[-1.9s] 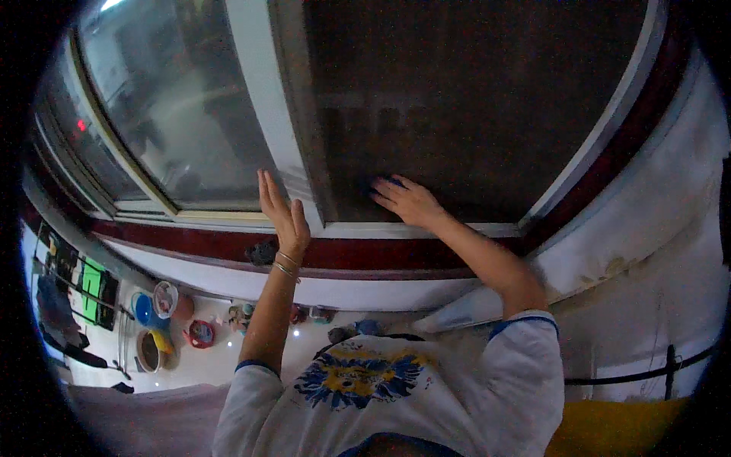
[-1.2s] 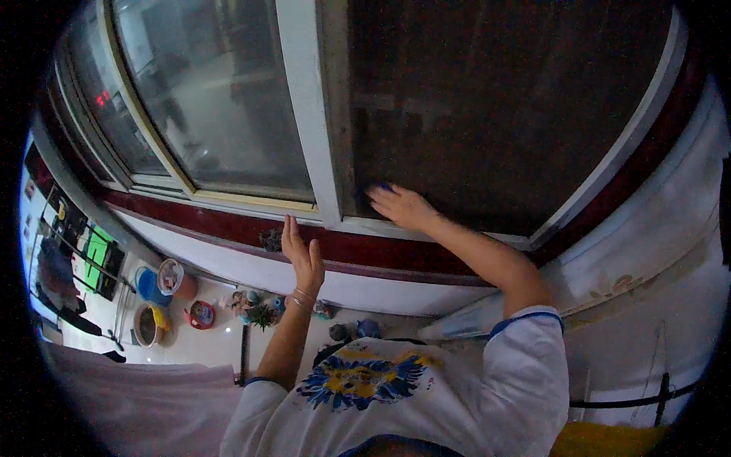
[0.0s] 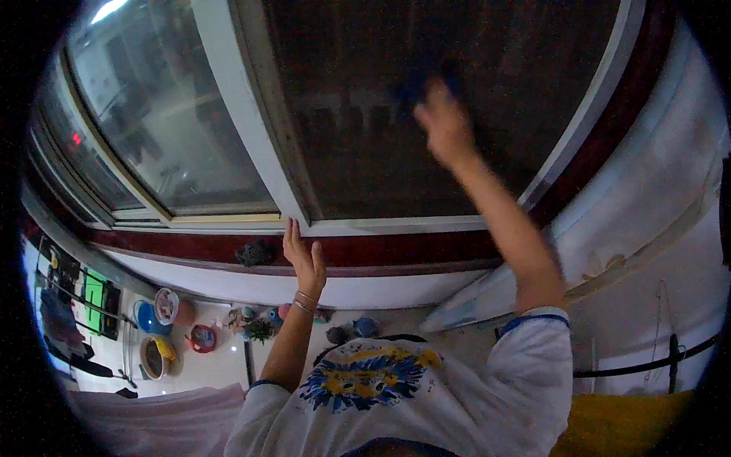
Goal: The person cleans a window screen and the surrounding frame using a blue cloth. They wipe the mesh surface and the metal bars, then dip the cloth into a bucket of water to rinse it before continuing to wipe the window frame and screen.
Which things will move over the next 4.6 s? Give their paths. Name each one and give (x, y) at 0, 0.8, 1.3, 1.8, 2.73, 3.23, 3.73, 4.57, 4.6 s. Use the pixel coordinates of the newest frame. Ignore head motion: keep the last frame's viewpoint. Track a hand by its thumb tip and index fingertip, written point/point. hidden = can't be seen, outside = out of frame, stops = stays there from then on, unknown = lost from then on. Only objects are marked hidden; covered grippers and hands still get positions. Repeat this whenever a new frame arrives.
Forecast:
blue cloth: (425, 87) (476, 56) (522, 65) (442, 180) (503, 103) (546, 68) (386, 173) outside outside
left hand: (316, 242)/(294, 221) (312, 245)/(288, 226) (326, 243)/(305, 222) (335, 243)/(314, 221) unknown
right hand: (421, 107)/(426, 86) (458, 80)/(479, 43) (507, 83)/(516, 57) (459, 178)/(454, 173) (490, 131)/(495, 109) (535, 87)/(548, 63) (401, 171)/(399, 159) outside outside

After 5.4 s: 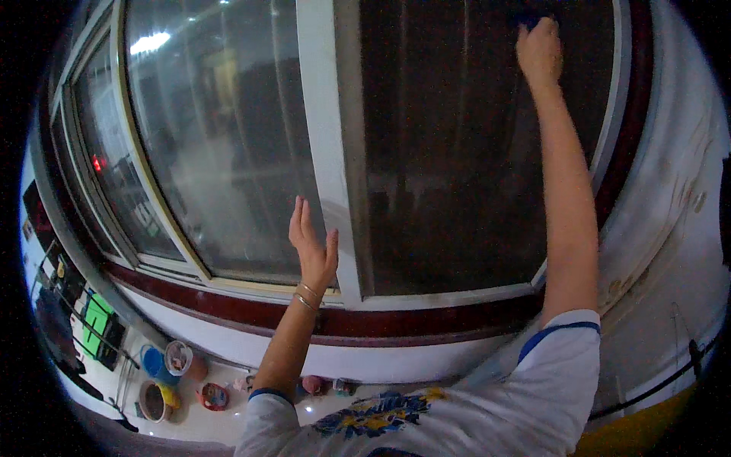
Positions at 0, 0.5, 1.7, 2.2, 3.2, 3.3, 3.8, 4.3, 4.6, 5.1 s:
blue cloth: (529, 19) outside (418, 30) outside hidden hidden hidden hidden (601, 39) outside
left hand: (333, 230)/(306, 203) (347, 195)/(316, 169) (352, 197)/(322, 168) (356, 196)/(324, 168) (340, 207)/(310, 183) (335, 209)/(305, 185) (336, 206)/(309, 183) (329, 208)/(305, 185) (341, 201)/(317, 174) (398, 193)/(363, 154)
right hand: (532, 26)/(545, 20) outside (416, 55)/(414, 28) outside outside outside outside outside (588, 38)/(602, 32) (425, 11)/outside

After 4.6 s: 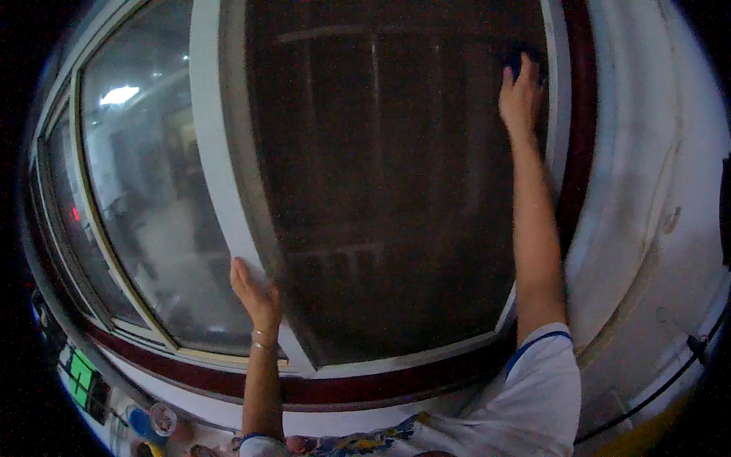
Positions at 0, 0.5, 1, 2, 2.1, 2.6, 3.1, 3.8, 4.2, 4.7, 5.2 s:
blue cloth: (522, 63) (300, 65) (321, 179) (361, 321) (372, 333) (349, 313) (405, 342) (424, 341) (425, 353) (431, 357) (443, 364)
white-framed mesh window screen: (394, 154) (394, 154) (394, 154) (394, 154) (394, 154) (394, 154) (433, 237) (336, 267) (306, 275) (306, 267) (297, 259)
left hand: (267, 281)/(237, 260) (306, 277)/(262, 246) (299, 370)/(267, 345) (324, 349)/(298, 322) (324, 345)/(296, 319) (313, 344)/(286, 322) (318, 324)/(285, 304) (235, 325)/(205, 306) (211, 323)/(184, 304) (214, 325)/(186, 307) (204, 323)/(176, 305)
right hand: (506, 66)/(524, 53) (304, 90)/(295, 59) (400, 127)/(402, 101) (368, 333)/(364, 318) (382, 336)/(369, 329) (359, 328)/(349, 319) (420, 357)/(407, 341) (428, 358)/(427, 339) (425, 367)/(428, 349) (427, 369)/(433, 353) (441, 372)/(449, 356)

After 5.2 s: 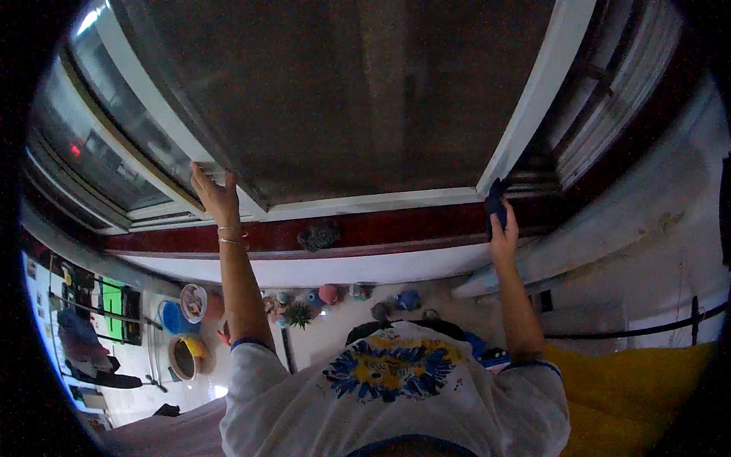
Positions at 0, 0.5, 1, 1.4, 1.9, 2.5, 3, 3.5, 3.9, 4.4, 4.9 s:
blue cloth: (496, 206) (510, 212) (522, 238) (500, 202) (425, 185) (476, 182) (407, 184) (519, 185) (511, 170) (496, 181) (548, 177)
white-framed mesh window screen: (348, 74) (326, 72) (255, 78) (254, 88) (253, 81) (233, 81) (257, 79) (271, 88) (284, 88) (289, 95) (294, 91)
left hand: (230, 172)/(196, 161) (205, 177)/(181, 168) (171, 182)/(153, 178) (250, 180)/(232, 165) (423, 156)/(394, 131) (405, 148)/(377, 130) (405, 150)/(377, 135) (402, 150)/(373, 135) (403, 145)/(374, 133) (400, 145)/(365, 133) (405, 147)/(374, 134)
right hand: (493, 214)/(501, 198) (505, 224)/(515, 209) (521, 240)/(528, 229) (496, 213)/(502, 200) (426, 195)/(428, 173) (477, 188)/(481, 174) (422, 195)/(416, 181) (512, 191)/(512, 181) (515, 178)/(516, 165) (507, 193)/(504, 179) (547, 184)/(551, 180)

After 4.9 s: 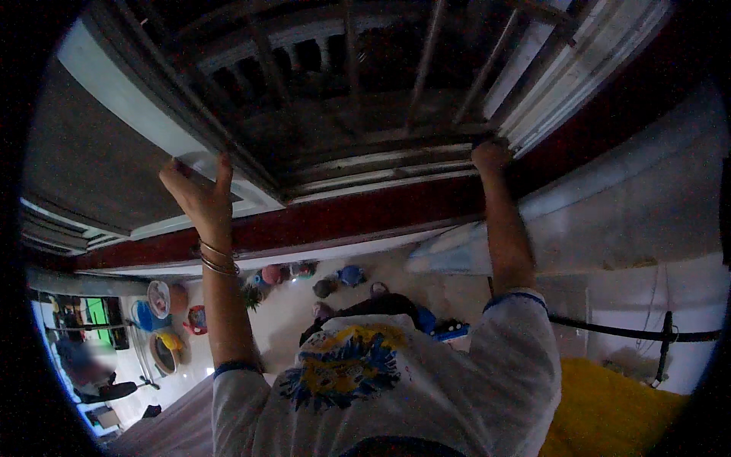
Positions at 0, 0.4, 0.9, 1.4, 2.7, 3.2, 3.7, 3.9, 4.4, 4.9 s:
blue cloth: (484, 143) (490, 145) (497, 149) (469, 151) (386, 160) (351, 168) (313, 176) (298, 180) (345, 167) (392, 155)
white-framed mesh window screen: (94, 154) (96, 153) (98, 154) (98, 159) (101, 158) (96, 161) (101, 162) (103, 159) (98, 164) (98, 169)
left hand: (225, 156)/(182, 156) (226, 160)/(184, 157) (228, 160)/(186, 159) (223, 160)/(181, 158) (233, 157)/(187, 155) (230, 161)/(188, 156) (238, 156)/(191, 154) (242, 156)/(194, 153) (235, 155)/(191, 155) (259, 181)/(217, 171)
right hand: (481, 151)/(488, 146) (422, 164)/(425, 161) (478, 151)/(485, 148) (463, 158)/(467, 157) (393, 167)/(401, 165) (403, 159)/(409, 153) (329, 165)/(350, 144) (299, 165)/(322, 153) (319, 178)/(323, 168) (385, 159)/(394, 145)

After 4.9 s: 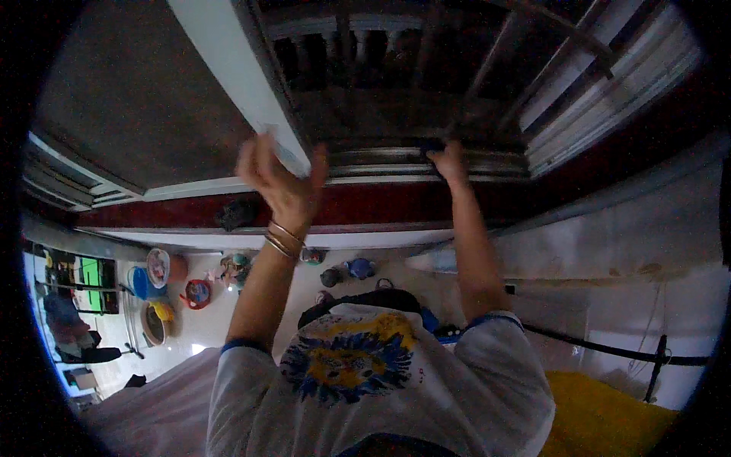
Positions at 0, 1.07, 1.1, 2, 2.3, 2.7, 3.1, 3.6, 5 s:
blue cloth: (433, 150) (475, 157) (473, 158) hidden hidden hidden (497, 163) hidden hidden
thin stick: hidden hidden hidden (314, 204) (320, 203) (319, 212) (342, 210) (325, 215) (330, 210)
left hand: (321, 146)/(284, 126) (377, 164)/(375, 162) (376, 164)/(373, 162) (299, 224)/(295, 221) (305, 220)/(302, 216) (305, 231)/(302, 227) (322, 230)/(322, 225) (308, 231)/(308, 227) (314, 229)/(313, 224)
right hand: (426, 152)/(435, 140) (472, 161)/(483, 155) (471, 161)/(482, 155) (343, 152)/(352, 147) (364, 149)/(365, 149) (442, 154)/(449, 143) (494, 158)/(508, 155) (421, 170)/(435, 157) (465, 154)/(477, 147)

